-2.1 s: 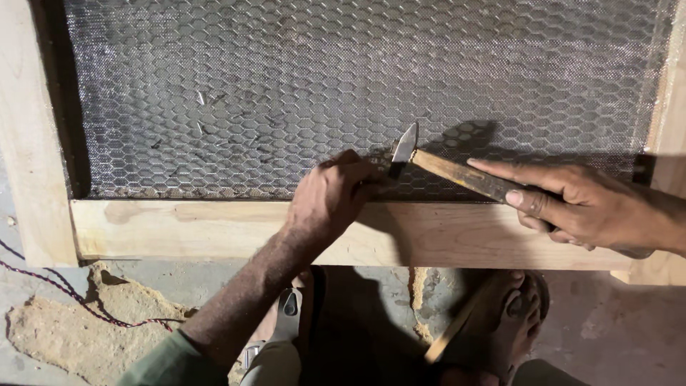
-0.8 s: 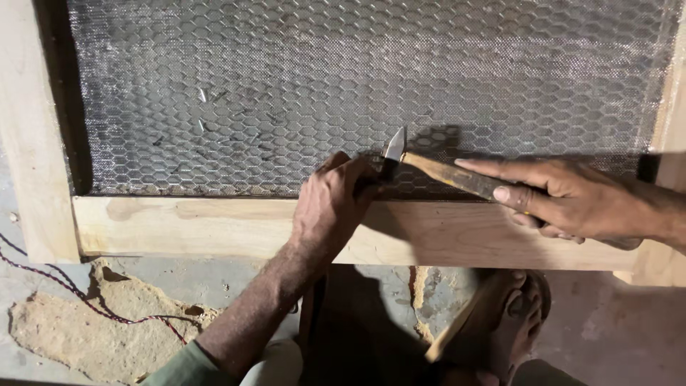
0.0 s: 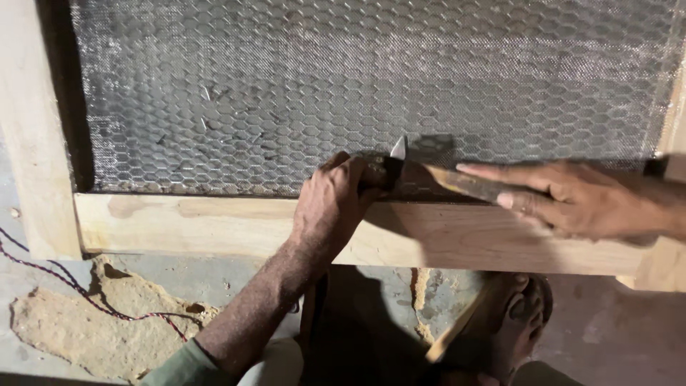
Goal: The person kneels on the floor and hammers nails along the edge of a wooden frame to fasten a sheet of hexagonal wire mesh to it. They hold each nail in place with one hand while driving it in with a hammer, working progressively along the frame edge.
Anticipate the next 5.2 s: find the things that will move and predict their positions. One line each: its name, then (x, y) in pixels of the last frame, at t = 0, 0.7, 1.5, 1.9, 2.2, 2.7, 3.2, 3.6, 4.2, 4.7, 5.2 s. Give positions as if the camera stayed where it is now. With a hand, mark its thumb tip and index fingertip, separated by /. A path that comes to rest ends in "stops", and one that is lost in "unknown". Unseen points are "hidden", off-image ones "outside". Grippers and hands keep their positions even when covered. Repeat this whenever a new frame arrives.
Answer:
wooden-handled hammer: (461, 182) (459, 198) (472, 124) (461, 175) (462, 186) (487, 185) (472, 146) (485, 106) (518, 162) (510, 180) (503, 184)
left hand: (379, 189)/(370, 174) (363, 188)/(360, 173) (370, 188)/(362, 177) (359, 183)/(358, 174) (263, 135)/(260, 115) (315, 121)/(313, 116) (354, 175)/(353, 170) (355, 177)/(354, 168) (416, 195)/(405, 185) (419, 193)/(409, 186) (421, 199)/(410, 182)
right hand: (506, 196)/(472, 160) (514, 211)/(484, 174) (505, 219)/(471, 183) (505, 209)/(487, 174) (498, 215)/(484, 178) (528, 220)/(512, 183) (513, 186)/(490, 142) (508, 167)/(491, 108) (553, 208)/(546, 163) (546, 225)/(535, 177) (543, 222)/(522, 176)

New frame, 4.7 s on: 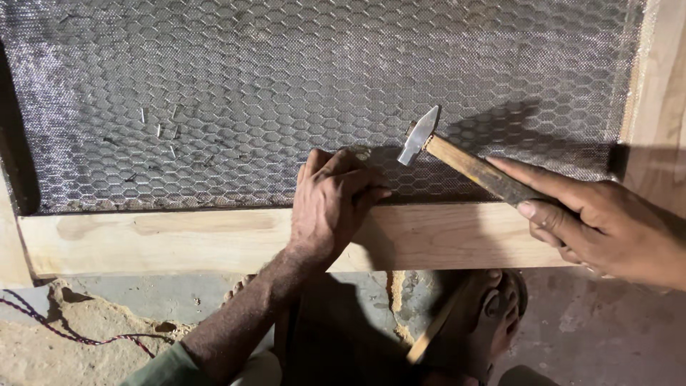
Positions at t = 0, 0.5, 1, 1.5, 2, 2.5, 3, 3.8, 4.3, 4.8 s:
wooden-handled hammer: (480, 173) (473, 177) (473, 189) (487, 170) (484, 173) (482, 172) (472, 184) (468, 182) (482, 150) (468, 200)
left hand: (388, 192)/(377, 184) (391, 197)/(379, 181) (389, 198)/(373, 167) (388, 192)/(378, 188) (387, 192)/(380, 184) (388, 192)/(378, 182) (390, 195)/(381, 183) (384, 190)/(351, 141) (376, 193)/(364, 159) (374, 183)/(365, 153)
right hand: (517, 216)/(505, 168) (513, 213)/(492, 168) (512, 218)/(494, 177) (530, 202)/(513, 165) (527, 207)/(509, 169) (523, 207)/(507, 170) (512, 215)/(490, 176) (501, 204)/(482, 168) (514, 194)/(496, 153) (513, 194)/(492, 144)

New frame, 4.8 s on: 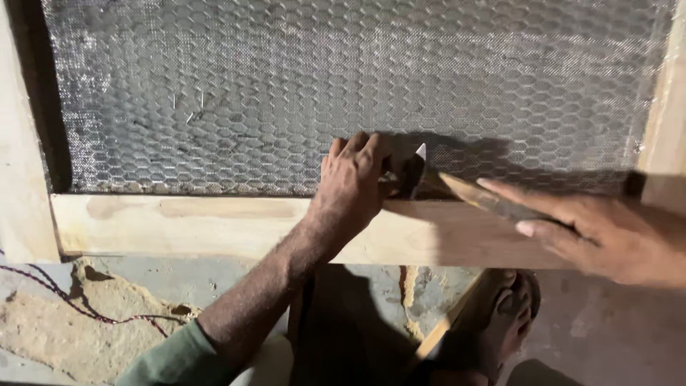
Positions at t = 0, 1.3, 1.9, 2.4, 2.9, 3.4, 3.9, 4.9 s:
wooden-handled hammer: (485, 200) (488, 199) (494, 185) (520, 167) (536, 178) (534, 181) (530, 191) (527, 181)
left hand: (391, 180)/(384, 150) (262, 144)/(257, 130) (276, 127)/(272, 120) (429, 181)/(432, 172) (440, 187)/(434, 181) (441, 190)/(433, 184) (436, 192)/(437, 186) (435, 187)/(419, 154)
right hand: (530, 196)/(511, 147) (522, 231)/(510, 197) (538, 223)/(528, 185) (570, 211)/(564, 179) (585, 222)/(568, 185) (582, 224)/(564, 187) (576, 221)/(553, 187) (564, 204)/(536, 169)

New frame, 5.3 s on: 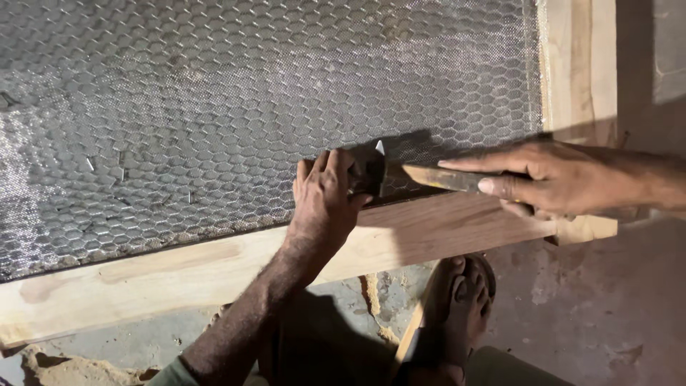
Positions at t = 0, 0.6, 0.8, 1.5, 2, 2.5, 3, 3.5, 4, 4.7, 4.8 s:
wooden-handled hammer: (448, 179) (450, 136) (444, 184) (440, 186) (445, 184) (454, 162) (492, 161) (494, 171) (494, 168) (484, 153) (481, 169)
left hand: (368, 198)/(349, 165) (361, 198)/(351, 169) (359, 197)/(352, 170) (358, 190)/(352, 158) (184, 197)/(170, 188) (310, 191)/(318, 181) (383, 182)/(400, 184) (401, 180)/(396, 174) (406, 187)/(401, 182) (407, 190)/(382, 155) (406, 190)/(380, 154)
right hand: (484, 189)/(453, 163) (493, 170)/(462, 137) (494, 185)/(461, 159) (473, 204)/(450, 177) (467, 206)/(446, 183) (503, 192)/(471, 154) (536, 187)/(513, 150) (538, 196)/(508, 160) (536, 195)/(509, 157) (526, 185)/(503, 155) (526, 185)/(499, 157)

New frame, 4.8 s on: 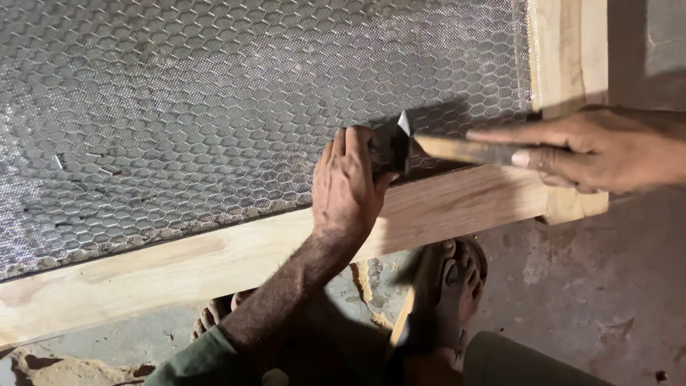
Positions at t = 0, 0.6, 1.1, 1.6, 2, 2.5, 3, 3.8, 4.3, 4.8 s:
wooden-handled hammer: (469, 151) (467, 141) (467, 147) (513, 52) (478, 116) (477, 134) (475, 152) (473, 150) (522, 147) (536, 126)
small steel nail: hidden hidden hidden hidden hidden hidden hidden (371, 94) (405, 129) (435, 161)
left hand: (393, 176)/(365, 140) (392, 176)/(364, 137) (381, 166)/(363, 133) (375, 162)/(367, 139) (368, 158)/(362, 131) (316, 165)/(313, 147) (140, 197)/(134, 186) (372, 98)/(366, 89) (408, 125)/(409, 115) (431, 161)/(421, 156)
right hand: (514, 165)/(488, 138) (514, 162)/(490, 132) (520, 165)/(494, 137) (532, 125)/(510, 76) (528, 151)/(497, 121) unknown

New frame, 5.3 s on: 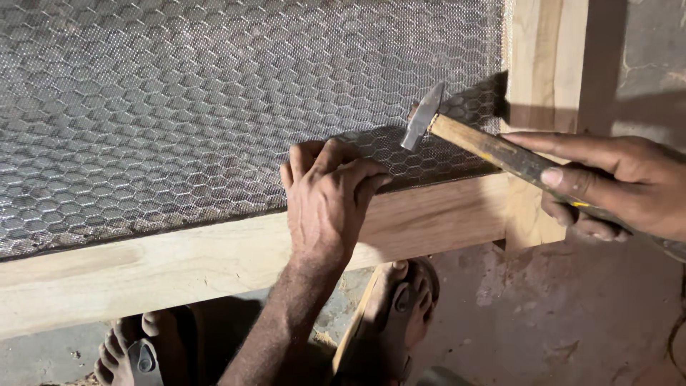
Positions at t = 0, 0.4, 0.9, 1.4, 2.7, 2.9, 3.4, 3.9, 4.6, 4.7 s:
wooden-handled hammer: (498, 152) (493, 162) (493, 159) (480, 171) (483, 142) (473, 173) (504, 90) (462, 179) (442, 163) (435, 162)
left hand: (387, 179)/(378, 173) (387, 177)/(377, 172) (387, 179)/(376, 173) (382, 182)/(361, 152) (366, 171)/(345, 131) (350, 160)/(342, 130) (351, 162)/(348, 132) (346, 164)/(347, 130) (381, 181)/(367, 149) (387, 182)/(374, 166)
right hand: (545, 181)/(507, 145) (540, 192)/(510, 153) (538, 191)/(508, 152) (526, 195)/(498, 158) (528, 172)/(499, 133) (526, 196)/(497, 157) (525, 177)/(500, 139) (506, 205)/(479, 166) (470, 214)/(473, 191) (460, 218)/(470, 204)

